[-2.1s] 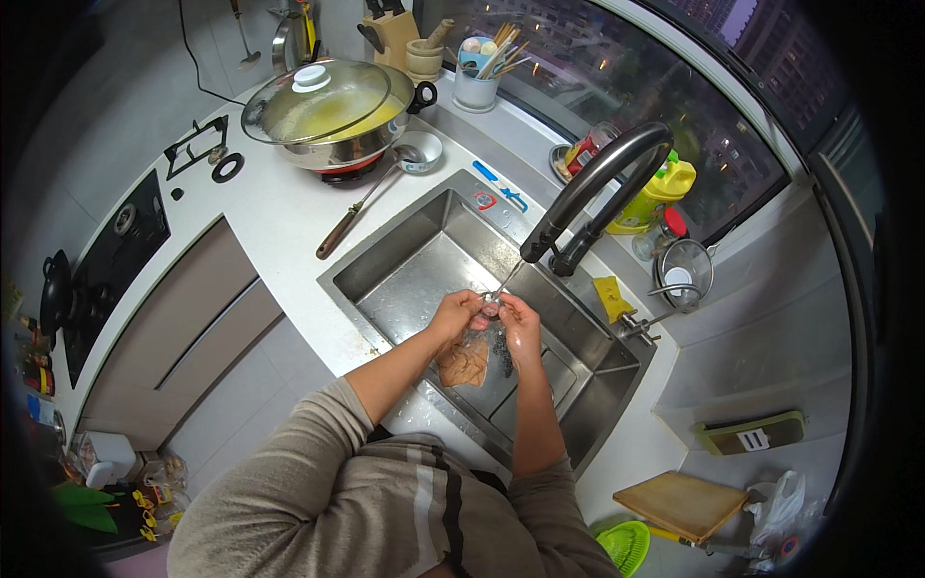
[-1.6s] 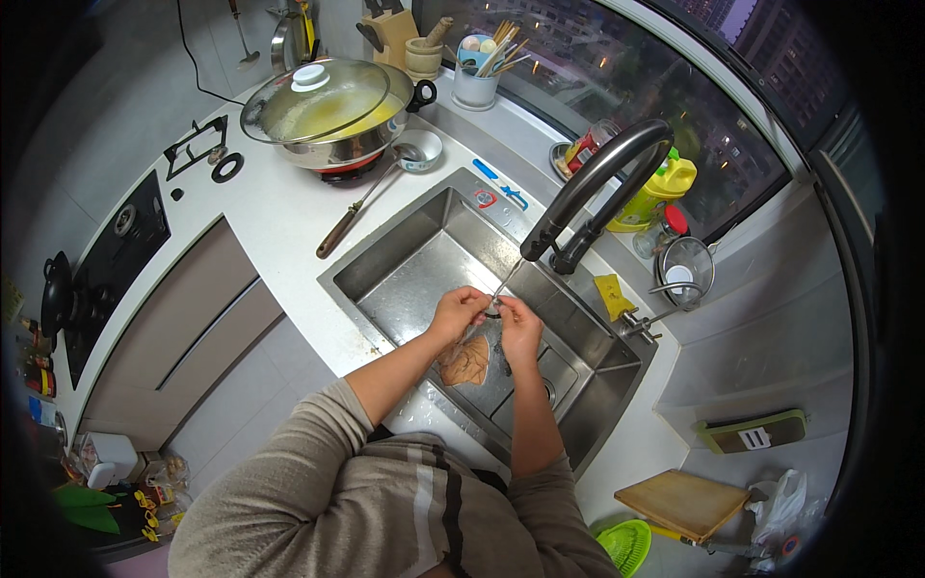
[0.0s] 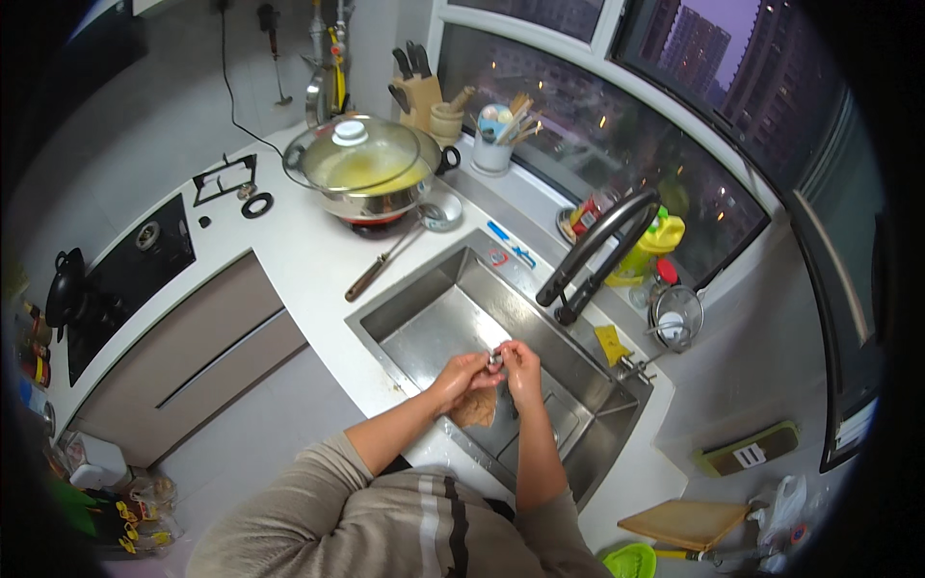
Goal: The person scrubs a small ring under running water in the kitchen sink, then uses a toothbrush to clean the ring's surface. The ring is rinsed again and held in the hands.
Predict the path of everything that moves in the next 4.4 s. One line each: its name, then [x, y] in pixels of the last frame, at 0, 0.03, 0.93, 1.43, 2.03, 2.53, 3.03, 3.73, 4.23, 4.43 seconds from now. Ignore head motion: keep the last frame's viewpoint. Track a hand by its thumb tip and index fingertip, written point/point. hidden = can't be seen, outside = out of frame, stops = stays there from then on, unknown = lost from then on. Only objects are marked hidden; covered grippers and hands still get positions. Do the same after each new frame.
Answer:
small silver metal ring: [494, 360] [493, 361] [443, 356] [430, 356] [430, 306] [438, 324] [397, 351] [278, 320] [174, 306] [153, 308]
thin black rubber ring: hidden hidden hidden hidden [431, 308] [443, 321] [445, 345] [281, 313] [187, 282] [181, 256]
left hand: [483, 352]/[493, 363] [484, 354]/[493, 366] [441, 344]/[443, 340] [427, 352]/[432, 350] [422, 307]/[434, 300] [423, 319]/[432, 322] [392, 340]/[402, 343] [272, 312]/[278, 311] [168, 305]/[167, 308] [150, 311]/[150, 312]
right hand: [503, 348]/[498, 349] [500, 350]/[495, 352] [506, 340]/[506, 341] [467, 306]/[469, 309] [434, 320]/[435, 318] [449, 331]/[446, 330] [451, 349]/[449, 354] [284, 314]/[282, 319] [184, 288]/[186, 282] [184, 264]/[184, 247]

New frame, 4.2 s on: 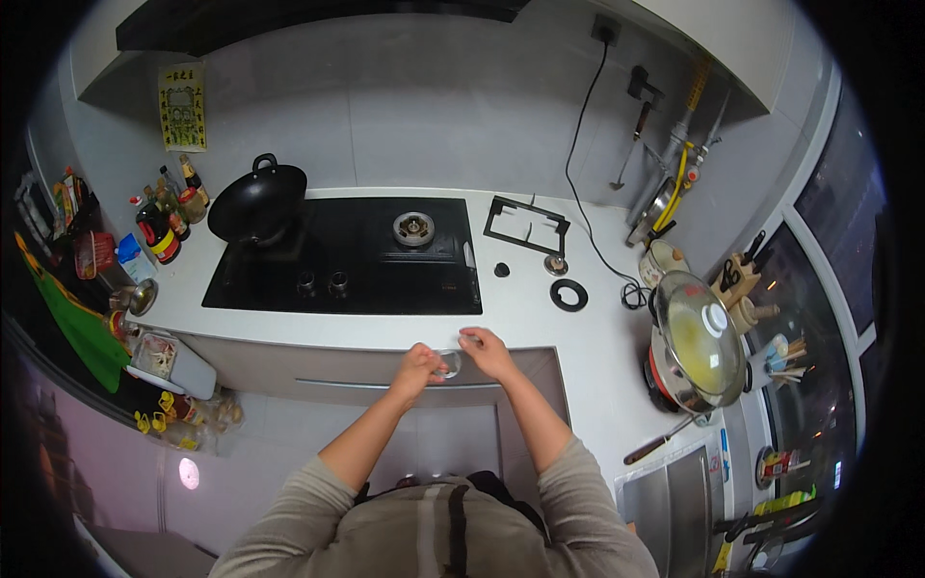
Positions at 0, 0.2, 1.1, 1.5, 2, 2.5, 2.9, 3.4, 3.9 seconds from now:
small silver metal ring: [448, 364] [415, 346] [560, 370] [643, 449] [675, 491] stops
thin black rubber ring: [467, 337] [459, 288] hidden hidden hidden hidden hidden hidden hidden
black-handled kitchen knife: [471, 270] [471, 270] [598, 419] [660, 482] [686, 519] [690, 523] [685, 524] [692, 549] [692, 547]
left hand: [440, 357]/[435, 358] [408, 346]/[407, 346] [553, 373]/[553, 370] [636, 451]/[634, 448] [670, 493]/[668, 488] [671, 500]/[667, 497] [667, 498]/[662, 495] [672, 495]/[669, 492] [669, 498]/[670, 494]
right hand: [463, 342]/[464, 334] [459, 299]/[468, 280] [596, 415]/[593, 408] [657, 483]/[660, 478] [679, 524]/[686, 516] [684, 530]/[688, 522] [676, 533]/[682, 523] [682, 537]/[686, 528] [686, 535]/[689, 527]

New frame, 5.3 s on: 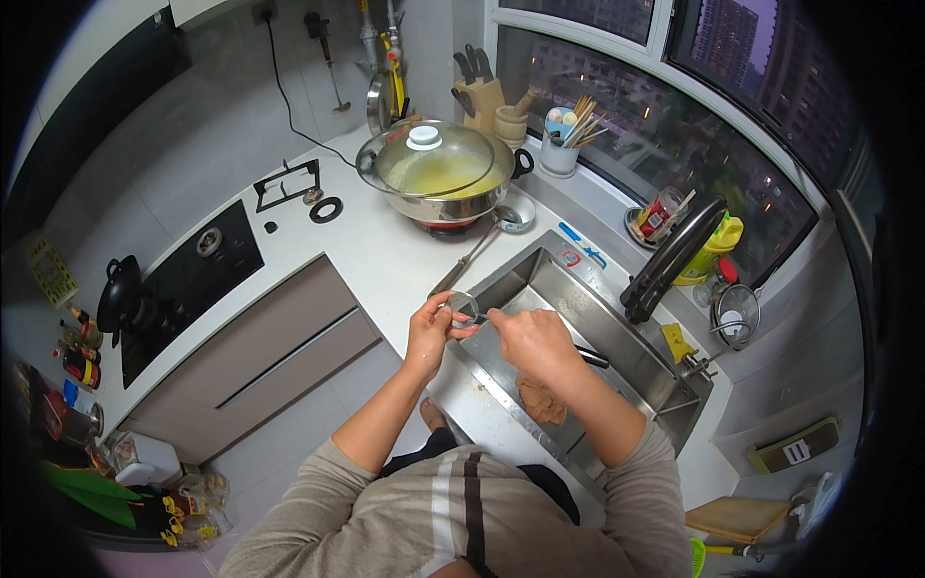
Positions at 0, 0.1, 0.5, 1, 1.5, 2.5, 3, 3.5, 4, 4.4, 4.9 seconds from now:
left hand: [448, 307]/[457, 295] [448, 308]/[457, 295] [447, 311]/[457, 301] [448, 307]/[463, 302] stops

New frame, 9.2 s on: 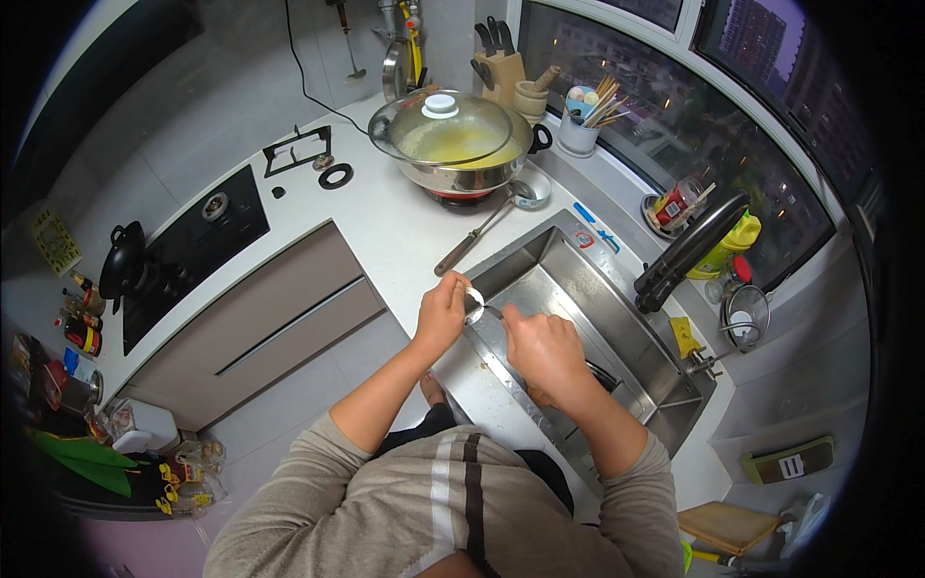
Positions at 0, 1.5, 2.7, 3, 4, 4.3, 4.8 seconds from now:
small silver metal ring: [470, 305] [469, 302] [480, 322] [479, 324] [482, 306] stops
black-handled kitchen knife: [548, 345] [543, 344] [547, 344] [552, 344] [537, 323] [564, 333] [565, 334]
left hand: [460, 282]/[466, 287] [457, 281]/[462, 286] [479, 298]/[479, 297] [478, 300]/[477, 298] [469, 294]/[475, 308] [469, 293]/[474, 307] [476, 291]/[474, 308]
right hand: [522, 333]/[519, 324] [516, 329]/[514, 321] [515, 330]/[519, 331] [520, 334]/[521, 332] [516, 311]/[525, 311] [520, 319]/[533, 319] [526, 323]/[531, 321]

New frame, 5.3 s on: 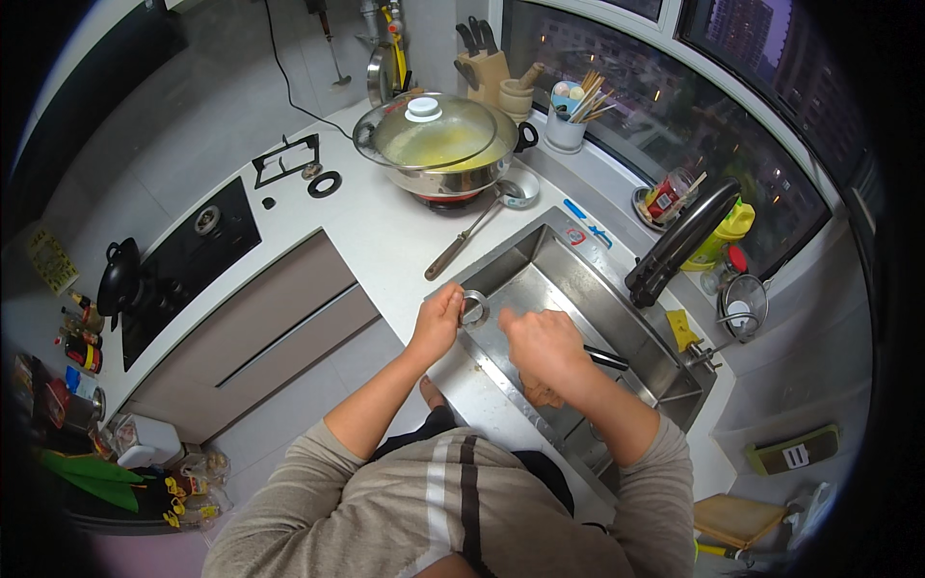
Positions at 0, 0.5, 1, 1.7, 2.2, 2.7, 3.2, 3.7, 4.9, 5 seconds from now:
small silver metal ring: [473, 308] [473, 305] [472, 300] [465, 289] [474, 292] [477, 295] [478, 298] [477, 302] [482, 300] [481, 295]
black-handled kitchen knife: [552, 341] [552, 340] [541, 349] [544, 346] [516, 357] [512, 367] [516, 369] [508, 376] [495, 388] [493, 383]
right hand: [522, 332]/[521, 327] [516, 329]/[515, 324] [497, 329]/[506, 330] [505, 329]/[511, 326] [497, 320]/[499, 321] [501, 319]/[494, 319] [498, 323]/[491, 325] [496, 329]/[485, 332] [478, 332]/[471, 331] [478, 331]/[470, 328]

